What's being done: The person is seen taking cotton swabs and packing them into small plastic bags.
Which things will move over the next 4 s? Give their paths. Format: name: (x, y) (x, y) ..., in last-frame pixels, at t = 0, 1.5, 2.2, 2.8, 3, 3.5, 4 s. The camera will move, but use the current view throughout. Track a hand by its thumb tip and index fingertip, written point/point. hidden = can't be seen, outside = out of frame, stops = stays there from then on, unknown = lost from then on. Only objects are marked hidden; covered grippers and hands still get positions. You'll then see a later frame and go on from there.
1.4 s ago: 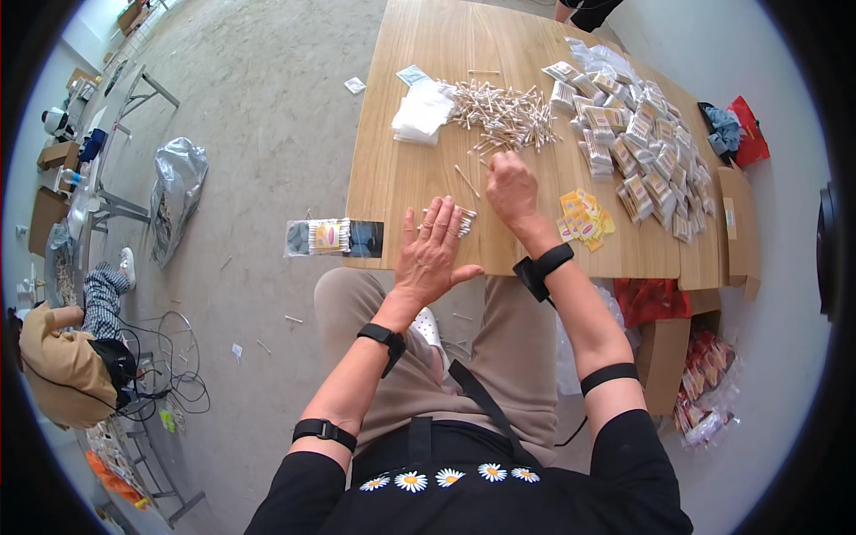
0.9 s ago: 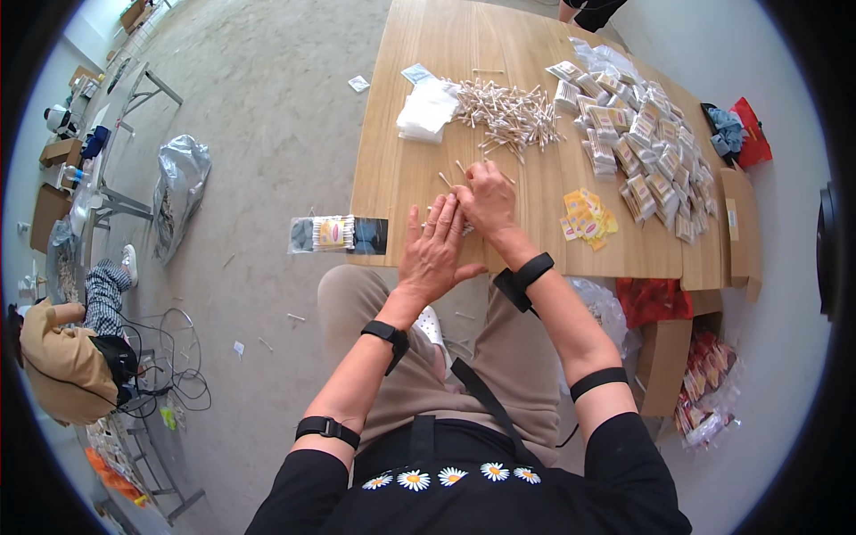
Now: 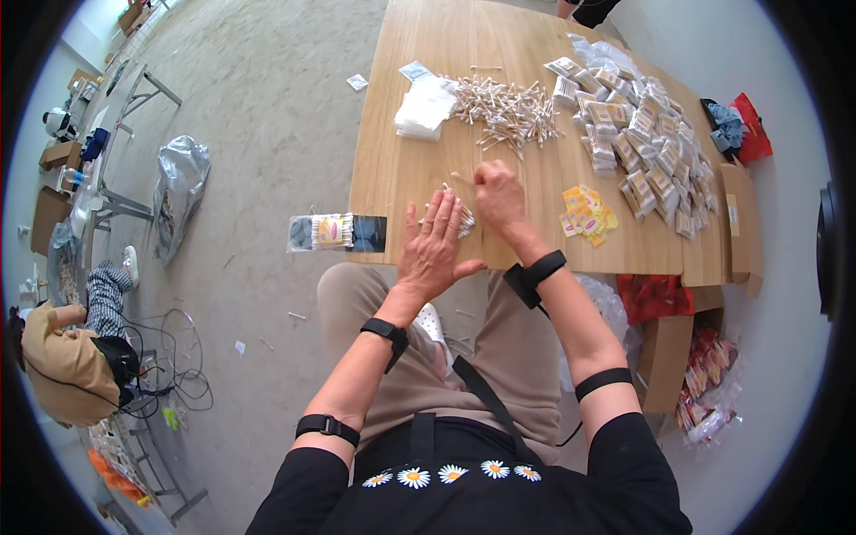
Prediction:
bunch of wooden cotton swabs: (451, 218) (435, 228) (432, 226) (419, 229) (423, 223) (430, 227) (430, 226)
left hand: (483, 268)/(458, 204) (431, 269)/(421, 215) (422, 252)/(420, 209) (409, 262)/(401, 215) (411, 254)/(404, 207) (409, 282)/(401, 242) (422, 280)/(412, 240)
right hand: (485, 180)/(482, 179) (435, 262)/(444, 205) (438, 254)/(439, 212) (432, 260)/(435, 216) (430, 253)/(434, 205) stops

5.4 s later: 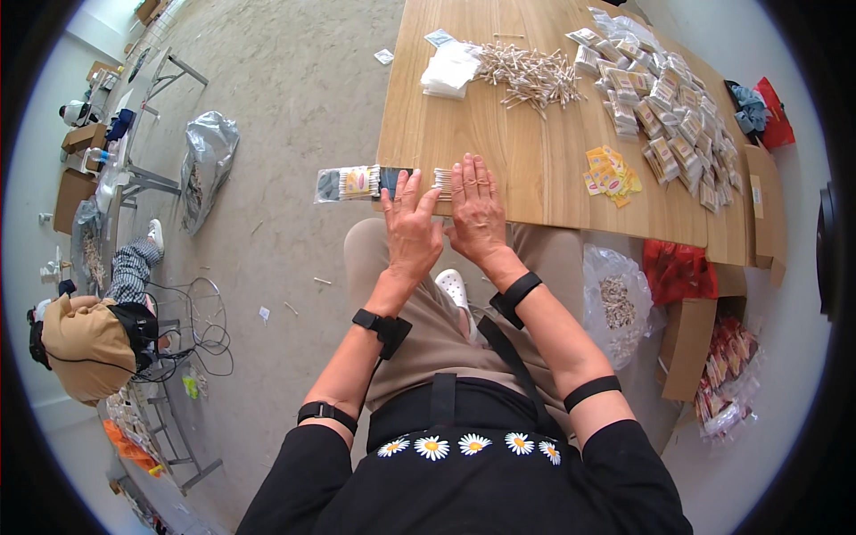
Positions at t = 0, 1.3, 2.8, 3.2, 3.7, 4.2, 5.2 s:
left hand: (434, 221)/(436, 191) (427, 207)/(436, 185) (428, 194)/(436, 178) (429, 190)/(437, 173) (437, 186)/(440, 168) (423, 160)/(432, 147) (436, 200)/(435, 165)

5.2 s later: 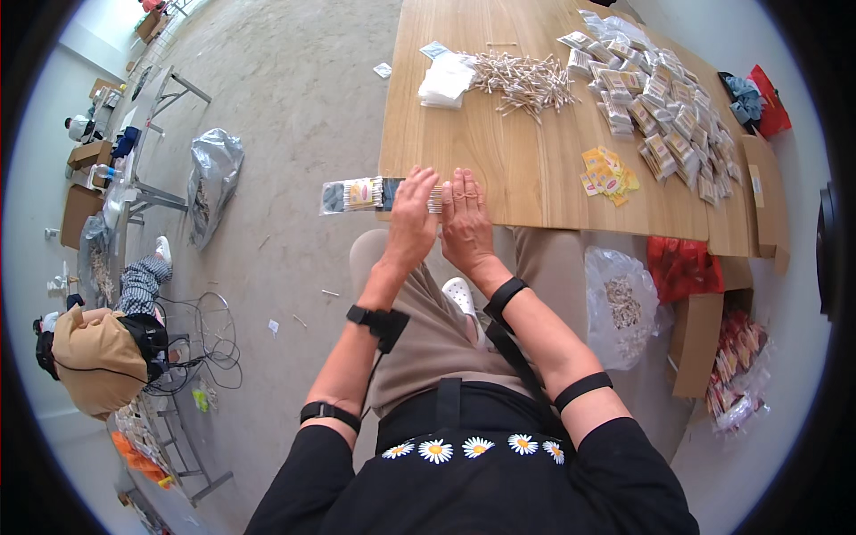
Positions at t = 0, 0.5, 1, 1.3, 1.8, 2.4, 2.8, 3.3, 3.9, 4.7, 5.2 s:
bunch of wooden cotton swabs: (448, 198) (449, 200) (447, 199) (443, 200) (451, 198) (454, 200) (453, 202) (405, 197) (395, 195) (393, 194) (380, 197)
left hand: (437, 208)/(434, 175) (434, 229)/(438, 180) (443, 235)/(437, 180) (429, 236)/(421, 181) (425, 235)/(409, 201) (350, 181)/(367, 188) (359, 190)/(374, 190) (362, 189)/(373, 190) (352, 183)/(357, 185) (353, 183)/(358, 183) (344, 184)/(350, 190)
right hand: (449, 218)/(450, 182) (478, 236)/(492, 182) (447, 233)/(452, 179) (446, 237)/(453, 182) (450, 235)/(453, 180) (453, 237)/(454, 183) (450, 239)/(455, 184) (405, 235)/(408, 178) (391, 236)/(401, 175) (389, 231)/(406, 176) (396, 235)/(407, 173)

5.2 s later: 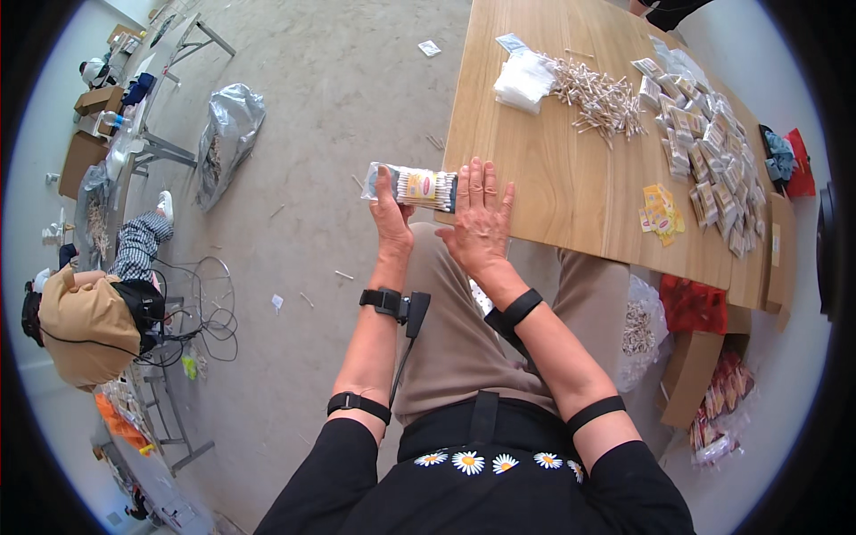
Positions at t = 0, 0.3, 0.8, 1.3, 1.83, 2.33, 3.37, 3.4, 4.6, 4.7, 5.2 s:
left hand: (393, 169)/(397, 176) (389, 168)/(394, 172) (388, 169)/(391, 171) (388, 168)/(391, 172) (391, 171)/(393, 173) (389, 172)/(392, 175) (443, 205)/(438, 209) (456, 208)/(450, 210) (535, 252)/(545, 203) (536, 253)/(542, 200) (538, 253)/(549, 185)
right hand: (441, 233)/(467, 170) (437, 233)/(463, 170) (434, 233)/(462, 170) (435, 233)/(447, 174) (435, 233)/(455, 170) (439, 220)/(453, 174) (543, 158)/(563, 135) (540, 163)/(560, 140) (562, 195)/(564, 191) (545, 203)/(547, 201) (556, 192)/(562, 192)

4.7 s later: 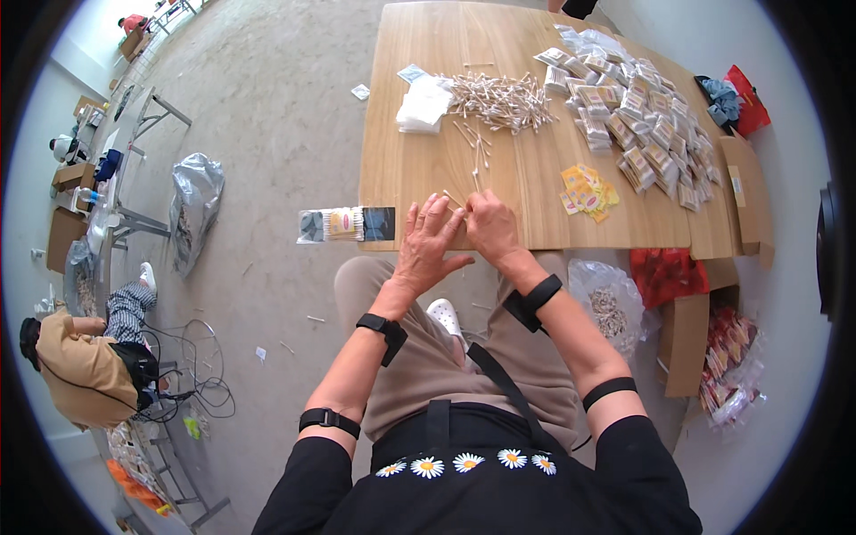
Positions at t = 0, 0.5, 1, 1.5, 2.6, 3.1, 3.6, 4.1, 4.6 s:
right hand: (470, 213)/(472, 211) (477, 201)/(484, 199) (487, 170)/(490, 169) (471, 177)/(472, 173) (497, 180)/(502, 181) (472, 195)/(472, 192) (492, 174)/(492, 174) (492, 168)/(490, 164) (515, 113)/(515, 114)

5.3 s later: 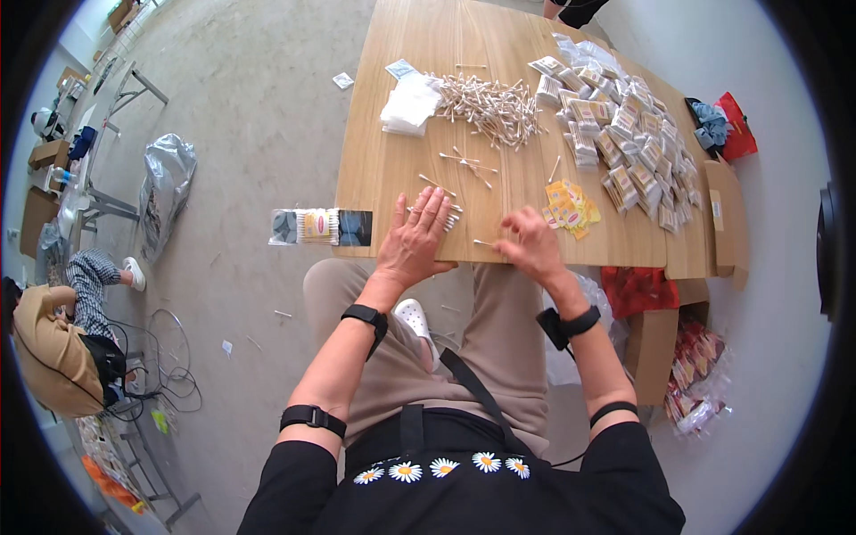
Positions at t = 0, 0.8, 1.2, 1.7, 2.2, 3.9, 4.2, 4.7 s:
right hand: (500, 241)/(508, 229) (453, 182)/(455, 184) (481, 185)/(482, 184) (478, 175)/(480, 175) (467, 200)/(470, 198) (481, 195)/(481, 193) (444, 179)/(451, 178) (454, 137)/(459, 133)

